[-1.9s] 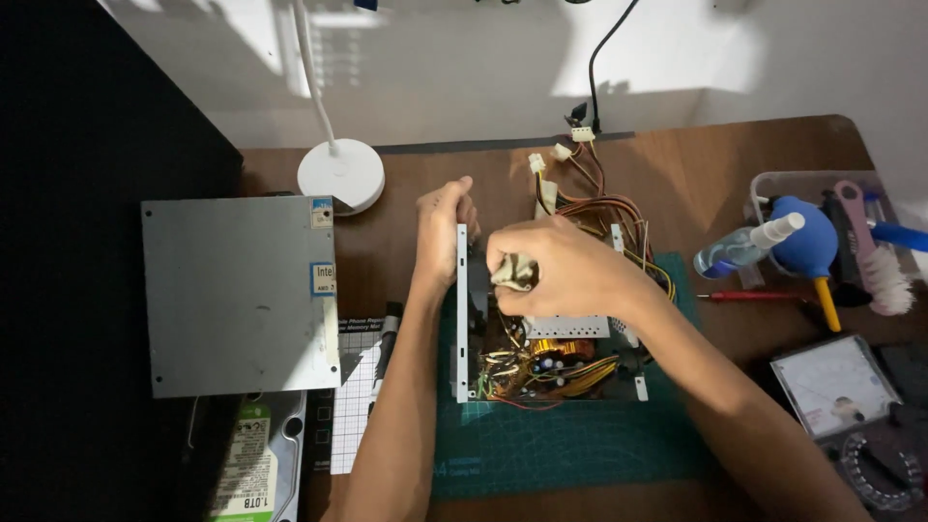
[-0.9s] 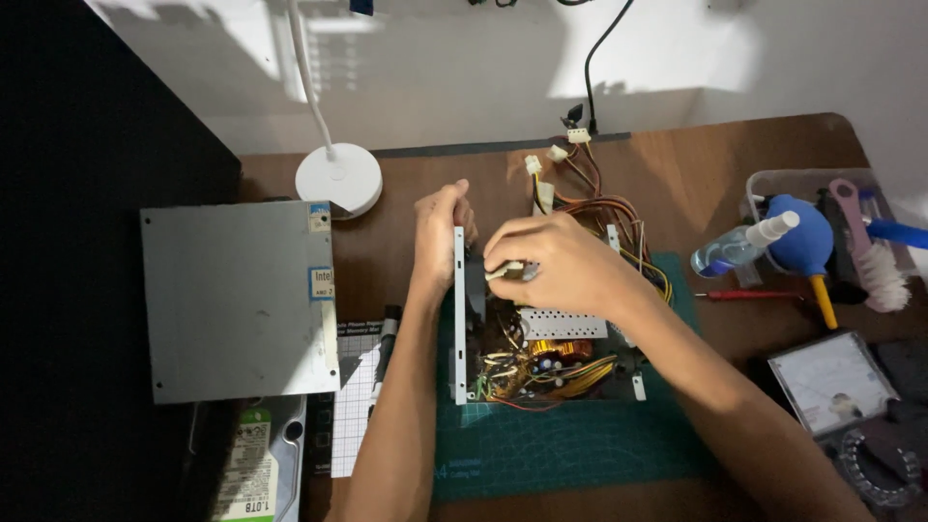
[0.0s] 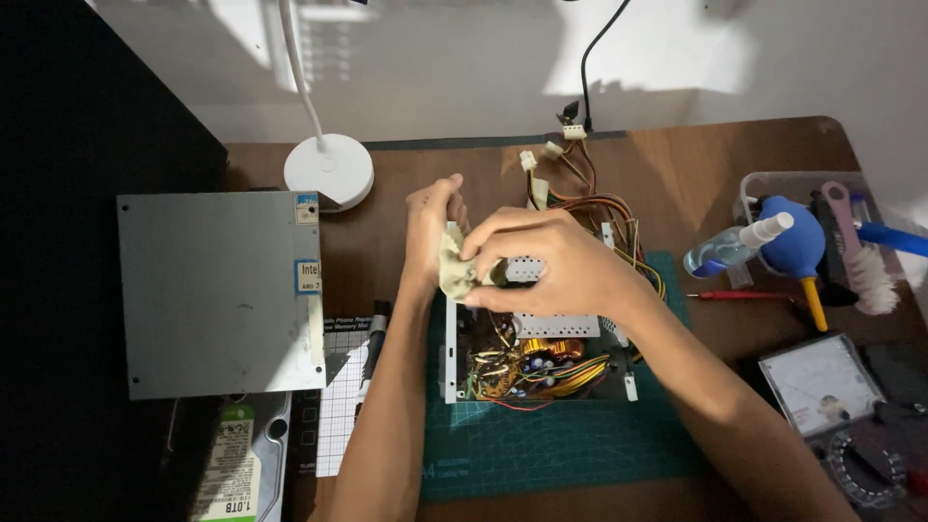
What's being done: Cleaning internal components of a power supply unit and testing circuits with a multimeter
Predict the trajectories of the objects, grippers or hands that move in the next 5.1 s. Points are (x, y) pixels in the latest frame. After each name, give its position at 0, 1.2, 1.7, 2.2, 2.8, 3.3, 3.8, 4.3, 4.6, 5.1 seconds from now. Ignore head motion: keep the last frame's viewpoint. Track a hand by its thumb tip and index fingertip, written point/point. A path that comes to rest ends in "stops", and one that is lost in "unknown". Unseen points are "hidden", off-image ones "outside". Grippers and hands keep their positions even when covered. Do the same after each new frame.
small cream cleaning cloth: (458, 268) (475, 253) (479, 255) (476, 255) (476, 256) (476, 256) (475, 255) (475, 255) (476, 256) (491, 256)
right hand: (470, 297)/(482, 284) (481, 263)/(465, 259) (481, 261)/(465, 257) (483, 262)/(464, 252) (490, 255)/(476, 262) (489, 256)/(473, 261) (488, 257)/(472, 261) (488, 257)/(472, 261) (488, 257)/(472, 262) (487, 267)/(470, 248)

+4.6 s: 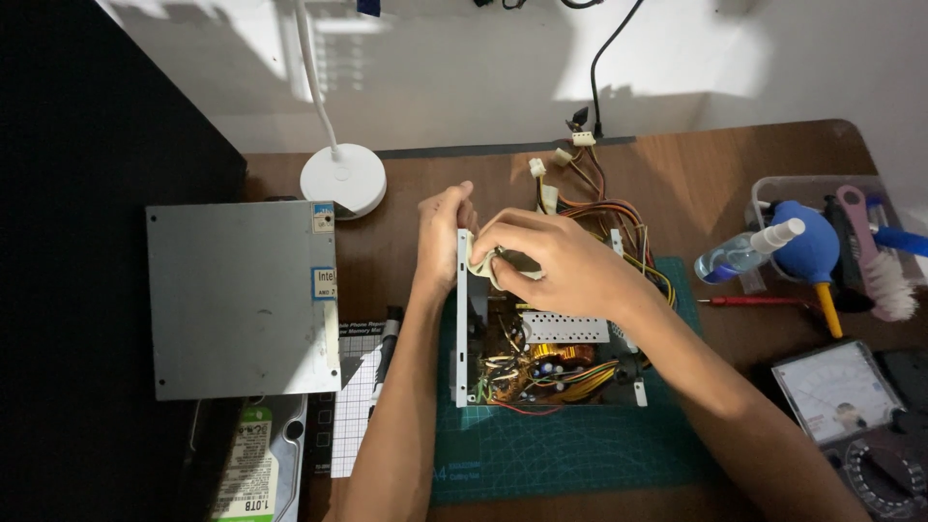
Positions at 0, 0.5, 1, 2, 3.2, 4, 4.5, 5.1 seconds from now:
right hand: (497, 264)/(481, 269) (496, 273)/(479, 255) (498, 272)/(474, 237) (487, 259)/(492, 260) (494, 253)/(481, 247) stops

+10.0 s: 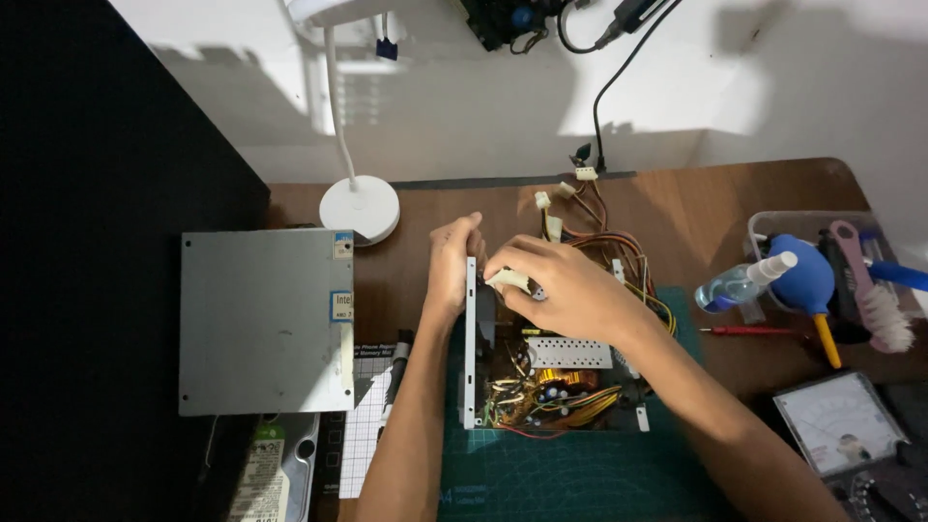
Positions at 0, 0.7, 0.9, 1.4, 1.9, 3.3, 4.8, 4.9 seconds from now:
small cream cleaning cloth: (508, 280) (509, 278) (503, 282) (499, 301) (497, 302) (502, 331) (504, 300) (505, 296)
right hand: (506, 286)/(494, 283) (511, 278)/(501, 290) (506, 272)/(488, 273) (497, 301)/(486, 297) (508, 300)/(481, 313) (506, 341)/(513, 332) (497, 302)/(499, 305) (499, 303)/(499, 302)

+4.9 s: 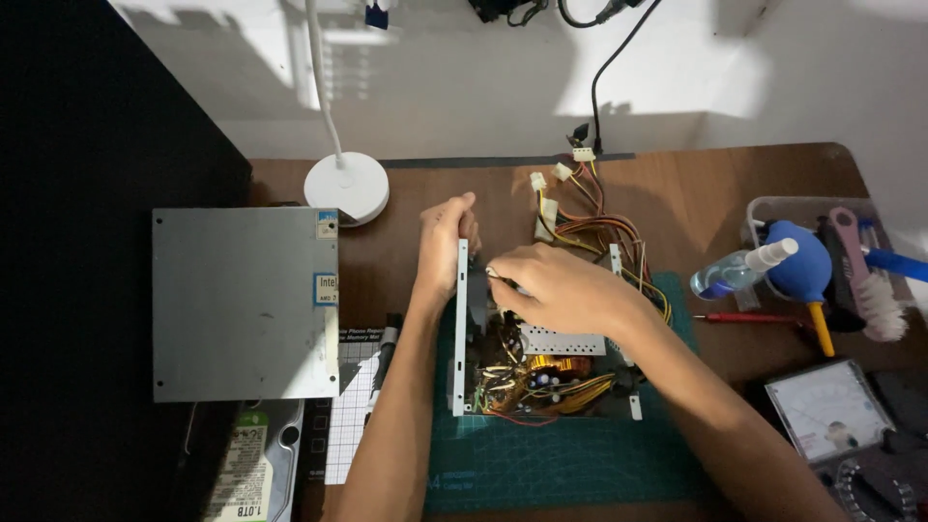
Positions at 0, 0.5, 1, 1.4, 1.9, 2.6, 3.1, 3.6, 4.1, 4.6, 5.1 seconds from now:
small cream cleaning cloth: (496, 280) (503, 302) (516, 294) (515, 295) (514, 294) (516, 276) (492, 253) (491, 257) (493, 261) (495, 265) (490, 255)
right hand: (489, 287)/(489, 286) (494, 291)/(501, 300) (489, 291)/(526, 303) (487, 290)/(530, 300) (486, 287)/(527, 301) (506, 231)/(512, 251) (499, 242)/(495, 261) (507, 245)/(482, 239) (520, 256)/(475, 247) (509, 283)/(480, 258) (504, 258)/(498, 246)

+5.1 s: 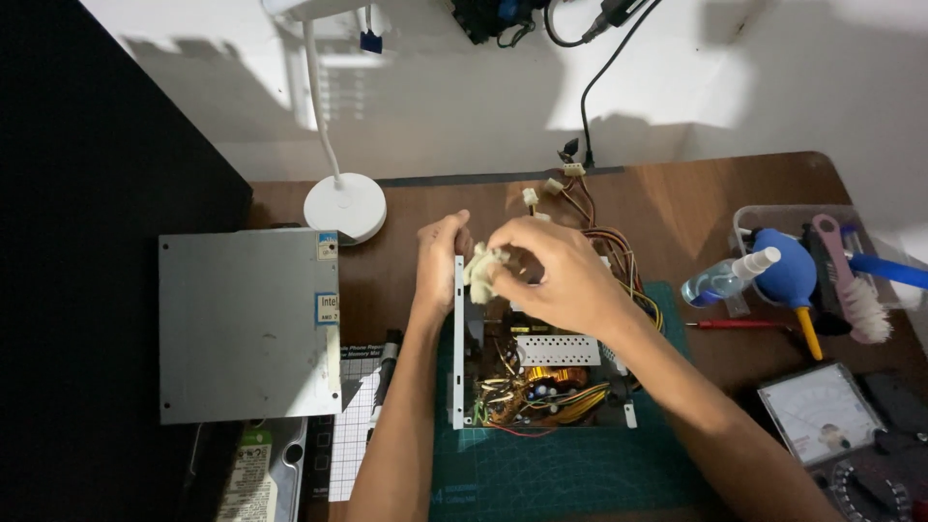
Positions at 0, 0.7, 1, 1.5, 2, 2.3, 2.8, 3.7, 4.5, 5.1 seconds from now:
small cream cleaning cloth: (484, 271) (488, 282) (486, 283) (481, 290) (480, 282) (488, 287) (488, 281) (480, 269) (480, 293) (481, 290)
right hand: (498, 274)/(492, 262) (506, 298)/(480, 284) (497, 284)/(480, 283) (482, 301)/(467, 287) (483, 283)/(470, 286) (494, 262)/(475, 273) (498, 295)/(469, 277) (492, 294)/(455, 268) (503, 288)/(475, 299) (499, 304)/(485, 296)

